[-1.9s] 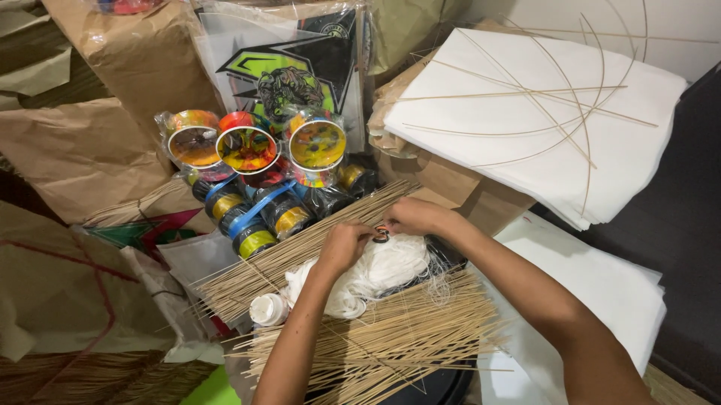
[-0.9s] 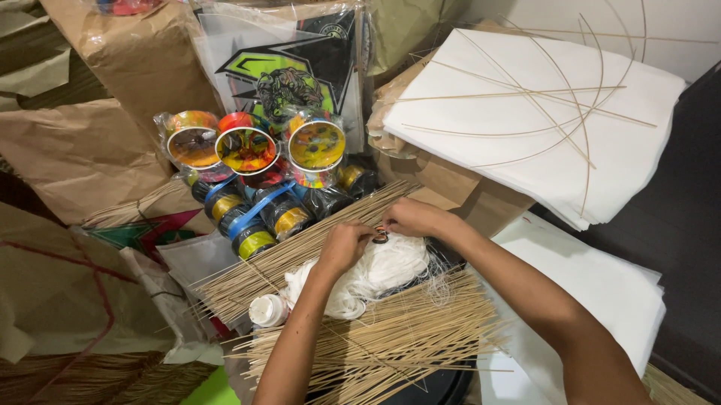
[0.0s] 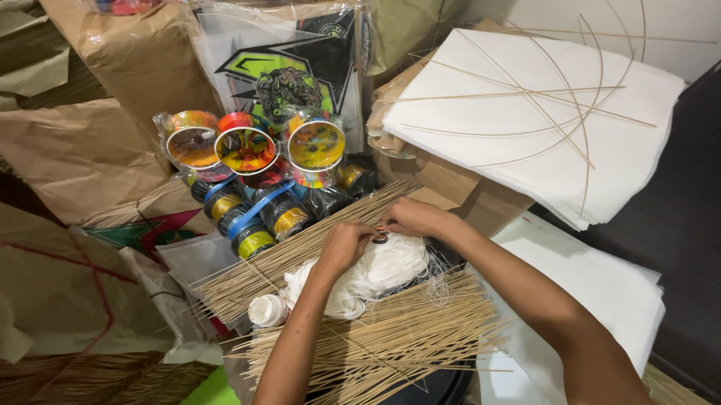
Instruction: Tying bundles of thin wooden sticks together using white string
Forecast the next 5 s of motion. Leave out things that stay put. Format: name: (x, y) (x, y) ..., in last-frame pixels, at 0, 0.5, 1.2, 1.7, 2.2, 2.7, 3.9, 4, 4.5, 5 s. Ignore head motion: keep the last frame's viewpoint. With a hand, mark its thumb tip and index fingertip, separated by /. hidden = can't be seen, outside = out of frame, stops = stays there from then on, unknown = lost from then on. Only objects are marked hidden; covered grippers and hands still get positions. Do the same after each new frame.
crossed thin bamboo stick kite frame: (282, 292) (282, 292) (282, 292) (294, 294) (279, 293) (278, 295) (266, 307) (264, 310) (266, 306) (268, 305)
left hand: (372, 237)/(379, 235) (371, 238)/(381, 237) (372, 239)/(377, 231) (287, 265)/(287, 253) (207, 294)/(213, 282) (185, 341)/(185, 325) (198, 322)/(202, 317) (218, 313)/(224, 310) (227, 298)/(235, 297) (179, 312)/(183, 304)
right hand: (387, 231)/(389, 231) (388, 231)/(387, 233) (389, 232)/(389, 235) (380, 238)/(382, 240) (352, 269)/(361, 271) (312, 320)/(326, 315) (335, 281)/(332, 276) (346, 275)/(343, 270) (366, 270)/(361, 268) (350, 277)/(344, 273)

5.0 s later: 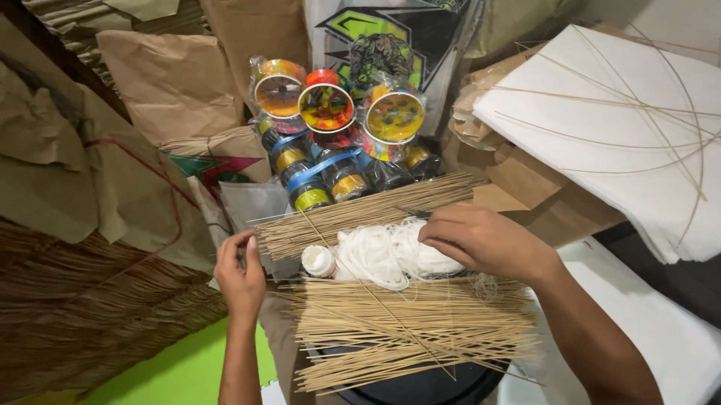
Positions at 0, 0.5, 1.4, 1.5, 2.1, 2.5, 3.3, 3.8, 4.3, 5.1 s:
crossed thin bamboo stick kite frame: (335, 251) (338, 250) (324, 247) (324, 247) (326, 244) (325, 246) (321, 242) (320, 244) (321, 241) (303, 242)
left hand: (250, 238)/(253, 232) (241, 273)/(233, 247) (286, 248)/(288, 239) (292, 246)/(296, 237) (292, 243)/(293, 244) (251, 261)/(254, 244) (225, 278)/(229, 276) (218, 294)/(219, 288) (201, 277)/(203, 273) (175, 286)/(179, 276)
right hand: (426, 242)/(418, 238) (389, 260)/(387, 258) (379, 260)/(377, 261) (377, 259)/(374, 259) (375, 260)/(374, 260) (364, 271)/(359, 273) (307, 325)/(309, 323) (303, 337)/(311, 337) (304, 338)/(313, 340) (300, 347)/(310, 346)

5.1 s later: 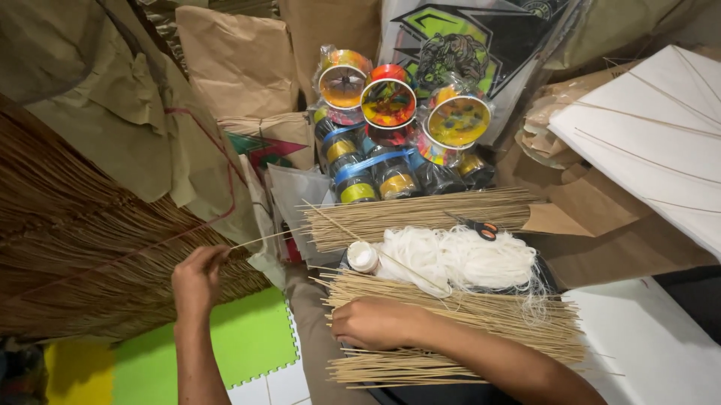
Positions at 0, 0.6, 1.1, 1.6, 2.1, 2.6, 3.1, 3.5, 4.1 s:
crossed thin bamboo stick kite frame: (351, 234) (359, 225) (397, 234) (446, 245) (452, 265) (438, 241) (437, 235) (447, 256) (470, 280)
left hand: (224, 258)/(229, 250) (215, 255)/(222, 250) (248, 246)/(254, 236) (319, 253)/(326, 244) (329, 255)/(329, 242) (300, 240)/(304, 235) (303, 235)/(300, 233) (320, 278)/(316, 271) (346, 319)/(351, 309)
right hand: (340, 338)/(349, 339) (338, 342)/(349, 342) (352, 344)/(365, 345) (384, 339)/(383, 342) (392, 341)/(394, 344) (402, 324)/(400, 328) (393, 325)/(398, 328) (397, 341)/(399, 344) (386, 341)/(390, 341)

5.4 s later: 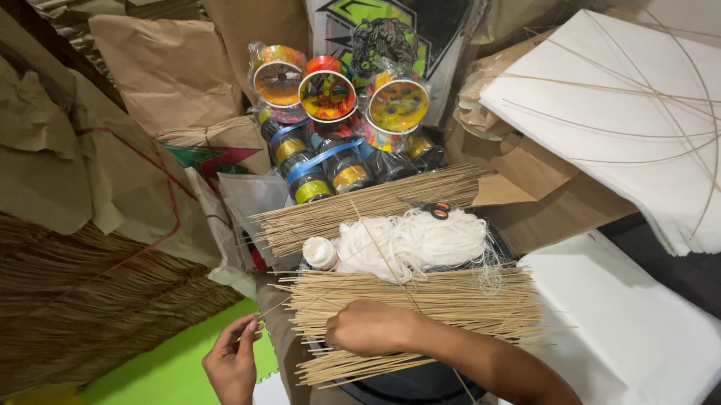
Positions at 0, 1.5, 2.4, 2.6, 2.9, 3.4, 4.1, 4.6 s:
crossed thin bamboo stick kite frame: (389, 270) (388, 282) (384, 279) (388, 291) (381, 285) (373, 285) (385, 279) (389, 274)
left hand: (252, 324)/(253, 317) (388, 350)/(393, 355) (402, 329)/(389, 293) (388, 315)/(400, 318) (306, 296)/(319, 298) (293, 297)/(305, 302) (310, 287)/(292, 271) (361, 263)/(377, 273)
right hand: (348, 339)/(349, 342) (380, 335)/(377, 335) (396, 314)/(393, 316) (409, 310)/(403, 307) (471, 282)/(461, 280) (535, 243)/(522, 237) (534, 206)/(528, 198) (478, 242)/(467, 243)

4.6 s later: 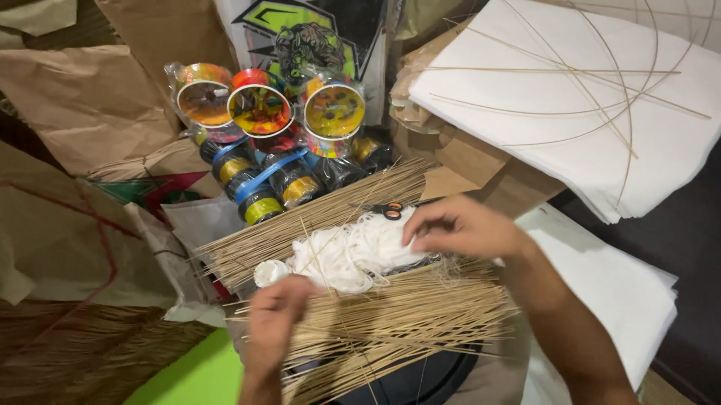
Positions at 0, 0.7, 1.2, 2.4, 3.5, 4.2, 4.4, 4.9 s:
crossed thin bamboo stick kite frame: (331, 295) (333, 296) (332, 296) (348, 307) (340, 307) (342, 306) (347, 310) (364, 318)
left hand: (301, 288)/(322, 295) (166, 288)/(179, 282) (329, 307)/(323, 293) (410, 396)/(407, 381) (402, 403)/(400, 390) (381, 204)/(393, 197) (393, 221)/(406, 212) (406, 243)/(418, 236)
right hand: (415, 247)/(405, 249) (427, 217)/(421, 219) (430, 357)/(416, 354) (426, 391)/(432, 388) (448, 355)/(450, 359) (437, 337)/(436, 338) (443, 332)/(447, 328) (445, 309)/(446, 315)

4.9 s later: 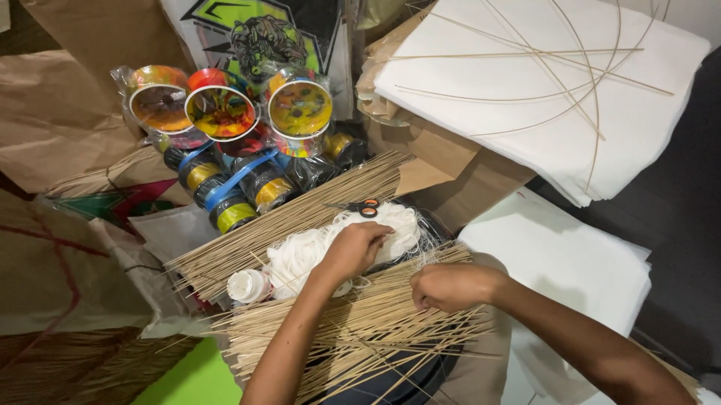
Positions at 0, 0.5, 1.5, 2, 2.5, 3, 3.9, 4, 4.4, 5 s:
crossed thin bamboo stick kite frame: (344, 321) (352, 307) (359, 314) stops
left hand: (382, 240)/(395, 232) (386, 253)/(402, 242) (416, 290)/(413, 262) (413, 285)/(417, 258) (407, 287)/(414, 259) (403, 283)/(411, 259) (403, 283)/(411, 258) (403, 282)/(411, 258) (410, 272)/(417, 255) (411, 262)/(422, 255)
right hand: (425, 304)/(426, 310) (425, 287)/(420, 295) (417, 279)/(418, 271) (418, 278)/(420, 269) (432, 270)/(425, 268) (445, 261)/(438, 256) (467, 252)/(459, 246) (470, 253)/(461, 247) (466, 255)/(460, 255) (437, 244)/(431, 246)

